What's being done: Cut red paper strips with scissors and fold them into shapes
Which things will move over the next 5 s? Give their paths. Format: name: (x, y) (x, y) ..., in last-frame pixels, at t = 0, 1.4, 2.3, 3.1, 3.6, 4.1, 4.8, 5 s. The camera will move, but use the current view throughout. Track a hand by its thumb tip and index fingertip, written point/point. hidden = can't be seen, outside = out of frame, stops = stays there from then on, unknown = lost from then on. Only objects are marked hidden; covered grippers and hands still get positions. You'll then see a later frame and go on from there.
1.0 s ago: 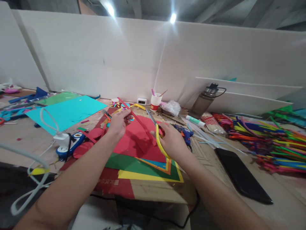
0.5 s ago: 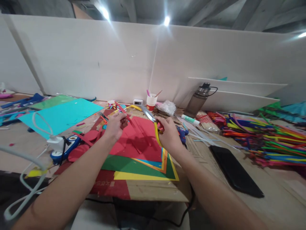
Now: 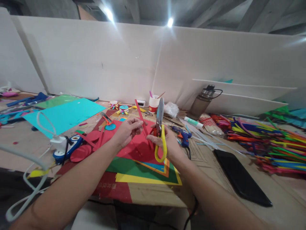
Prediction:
scissors with yellow and red handles: (160, 129) (158, 131) (156, 130) (158, 126) (155, 131) (157, 134) (153, 130) (151, 134)
red paper strip: (142, 122) (138, 121) (141, 123) (139, 121) (137, 120) (131, 118) (135, 118) (136, 120)
left hand: (144, 122)/(140, 125) (141, 118)/(139, 122) (144, 122)/(140, 126) (140, 119)/(136, 122) (137, 117)/(133, 119) (131, 114)/(127, 116) (135, 114)/(132, 117) (134, 114)/(131, 117)
right hand: (147, 137)/(152, 128) (148, 138)/(149, 132) (149, 133)/(149, 132) (153, 129)/(151, 130) (150, 133)/(152, 139) (158, 137)/(159, 134) (149, 135)/(150, 134) (146, 137)/(150, 141)

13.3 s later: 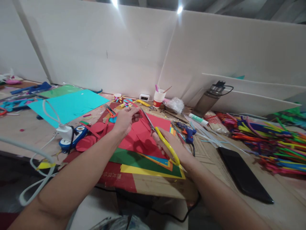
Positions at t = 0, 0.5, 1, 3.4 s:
red paper strip: (142, 112) (142, 113) (142, 113) (138, 108)

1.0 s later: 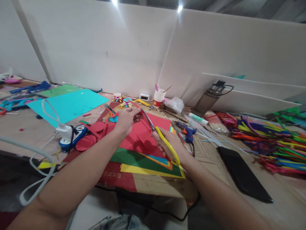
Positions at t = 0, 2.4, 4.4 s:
scissors with yellow and red handles: (155, 130) (155, 130) (164, 124)
red paper strip: (142, 112) (138, 107) (141, 109)
right hand: (151, 132)/(153, 139) (152, 132)/(157, 141) (154, 129)/(159, 127)

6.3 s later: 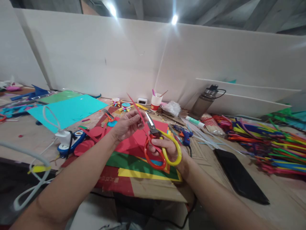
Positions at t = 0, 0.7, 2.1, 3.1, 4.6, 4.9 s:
scissors with yellow and red handles: (155, 134) (153, 136) (156, 134) (162, 136) stops
red paper strip: (139, 112) (135, 115) (140, 117) (123, 108) (125, 112) (126, 112)
left hand: (142, 115)/(144, 114) (140, 114)/(142, 118) (147, 117)/(146, 120) (126, 105)/(129, 106) (130, 110)/(132, 110) (132, 110)/(133, 110)
right hand: (152, 141)/(149, 137) (150, 144)/(145, 138) (147, 139)/(149, 134) (163, 139)/(166, 135) (148, 147)/(145, 146) (143, 146)/(145, 143)

